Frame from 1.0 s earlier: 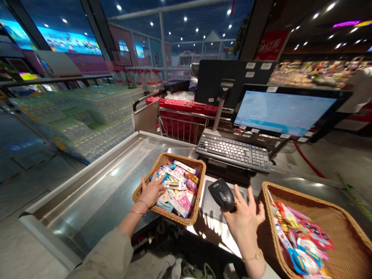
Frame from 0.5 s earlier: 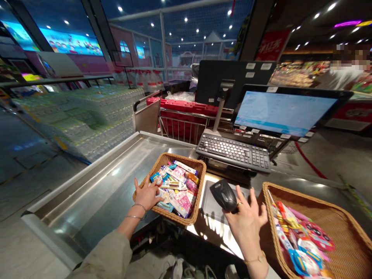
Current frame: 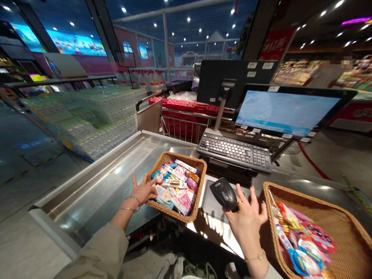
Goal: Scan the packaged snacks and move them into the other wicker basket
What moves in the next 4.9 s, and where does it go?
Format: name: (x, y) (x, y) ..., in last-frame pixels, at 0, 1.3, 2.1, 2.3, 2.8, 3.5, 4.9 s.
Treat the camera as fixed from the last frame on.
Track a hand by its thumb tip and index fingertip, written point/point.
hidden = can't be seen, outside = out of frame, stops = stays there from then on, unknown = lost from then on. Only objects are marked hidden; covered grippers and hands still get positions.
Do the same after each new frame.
black handheld barcode scanner: (224, 193) (235, 199) (237, 199) (236, 198) (235, 198) (234, 202) (241, 206)
long teal and pink candy pack: (163, 201) (177, 182) (179, 183) (181, 181) (189, 172) (206, 172) (221, 176)
left hand: (155, 196)/(157, 196) (171, 178)/(170, 178) (173, 185)/(172, 182) (175, 183)/(174, 180) (183, 176)/(184, 170) (200, 176)/(200, 170) (214, 180)/(215, 173)
right hand: (228, 203)/(229, 197) (238, 209)/(239, 201) (242, 209)/(242, 201) (242, 210)/(242, 201) (242, 210)/(241, 201) (243, 212)/(241, 202) (249, 215)/(247, 207)

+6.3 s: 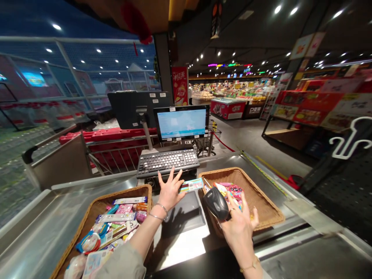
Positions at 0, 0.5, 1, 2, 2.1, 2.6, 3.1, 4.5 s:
black handheld barcode scanner: (216, 204) (234, 204) (239, 203) (182, 200) (179, 201) (168, 206) (166, 204) (176, 197)
long teal and pink candy pack: (192, 185) (205, 186) (214, 189) hidden hidden hidden hidden hidden
left hand: (185, 190)/(185, 183) (198, 190)/(199, 182) (211, 188)/(212, 174) (152, 205)/(152, 192) (148, 208)/(147, 194) (117, 227)/(117, 211) (101, 227)/(102, 214) (128, 209)/(126, 206)
right hand: (222, 210)/(221, 200) (237, 209)/(240, 200) (241, 210)/(245, 199) (186, 209)/(185, 197) (183, 210)/(182, 199) (172, 213)/(171, 206) (169, 212)/(170, 207) (180, 204)/(181, 198)

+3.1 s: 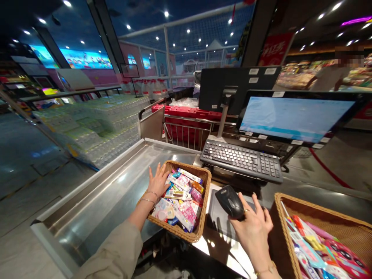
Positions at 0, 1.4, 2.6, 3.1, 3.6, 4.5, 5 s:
black handheld barcode scanner: (230, 201) (244, 203) (246, 213) (254, 220) (262, 223) (310, 247) outside
long white candy pack with purple end: (190, 176) (192, 178) (221, 180) (233, 185) (238, 185) (272, 194) (300, 209)
left hand: (169, 182)/(170, 173) (186, 179)/(185, 176) (213, 184)/(214, 177) (224, 187)/(226, 181) (229, 188)/(232, 182) (263, 196)/(266, 189) (291, 208)/(296, 202)
right hand: (233, 213)/(233, 207) (248, 213)/(249, 207) (254, 226)/(251, 217) (263, 235)/(260, 226) (271, 238)/(267, 231) (319, 265)/(323, 251) outside

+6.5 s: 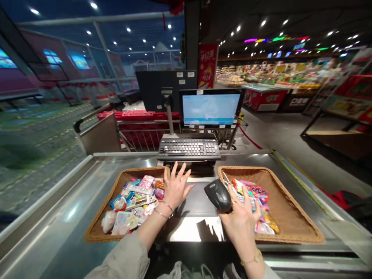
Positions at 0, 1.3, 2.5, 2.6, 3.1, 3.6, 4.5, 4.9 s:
black handheld barcode scanner: (219, 195) (188, 192) (188, 194) (188, 195) (186, 194) (187, 192) (196, 191) (213, 192)
orange candy tube with yellow cap: (159, 184) (159, 186) (157, 180) (157, 179) (166, 178) (172, 177) (180, 175) (192, 174)
left hand: (193, 185)/(192, 171) (154, 184)/(158, 181) (150, 186)/(154, 177) (150, 186)/(153, 176) (161, 186)/(162, 175) (167, 185)/(167, 175) (175, 183)/(175, 173) (186, 181)/(188, 171)
right hand: (223, 203)/(223, 193) (192, 200)/(193, 197) (194, 203)/(193, 199) (194, 203)/(193, 200) (192, 201)/(190, 197) (194, 199)/(191, 195) (203, 201)/(201, 194) (219, 202)/(216, 194)

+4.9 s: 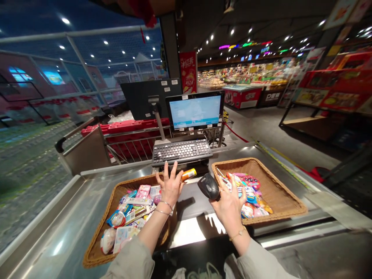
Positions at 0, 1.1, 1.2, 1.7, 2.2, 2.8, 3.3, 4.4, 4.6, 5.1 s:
black handheld barcode scanner: (209, 187) (267, 188) (267, 188) (256, 184) (227, 180) (197, 180) (190, 183) (194, 184) (193, 185) (190, 186)
orange candy tube with yellow cap: (188, 174) (229, 178) (232, 178) (234, 185) stops
small pink oval candy container: (157, 199) (157, 199) (157, 199) (157, 199) (157, 199) (157, 199) (157, 199) (158, 200) (157, 197) (150, 183)
left hand: (183, 182)/(184, 172) (222, 177)/(226, 171) (225, 176)/(231, 170) (223, 172)/(225, 159) (198, 175)/(196, 162) (165, 186)/(162, 174) (156, 198)/(155, 186) (158, 202)/(157, 198) (155, 198)/(154, 195) (147, 187)/(145, 185)
right hand: (216, 195)/(213, 188) (266, 194)/(272, 191) (267, 194)/(273, 191) (255, 190)/(258, 190) (228, 185)/(231, 183) (202, 188)/(203, 180) (195, 191)/(196, 186) (197, 192)/(199, 187) (197, 192)/(198, 189) (195, 194)/(195, 190)

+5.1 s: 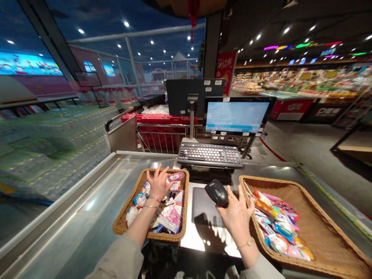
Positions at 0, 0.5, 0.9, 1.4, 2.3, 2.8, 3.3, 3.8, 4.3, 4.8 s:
black handheld barcode scanner: (217, 192) (221, 194) (221, 194) (220, 196) (225, 197) (240, 200) (262, 208) (286, 214) (318, 226) (305, 219)
small pink oval candy container: (176, 177) (194, 176) (199, 177) (200, 177) (203, 177) (218, 177) (237, 180) (255, 186) (274, 193) hidden
left hand: (173, 179)/(171, 177) (191, 178)/(188, 175) (197, 181)/(194, 177) (198, 180)/(195, 177) (202, 181)/(198, 177) (214, 181)/(211, 177) (229, 181)/(229, 179) (246, 185)/(247, 182) (266, 192)/(271, 188) (268, 191)/(271, 175)
right hand: (222, 203)/(221, 198) (226, 204)/(225, 199) (228, 205)/(226, 201) (227, 207)/(224, 205) (233, 209)/(230, 198) (248, 211)/(249, 196) (267, 218)/(270, 206) (288, 223)/(297, 215) (322, 238)/(331, 229) (310, 231)/(316, 222)

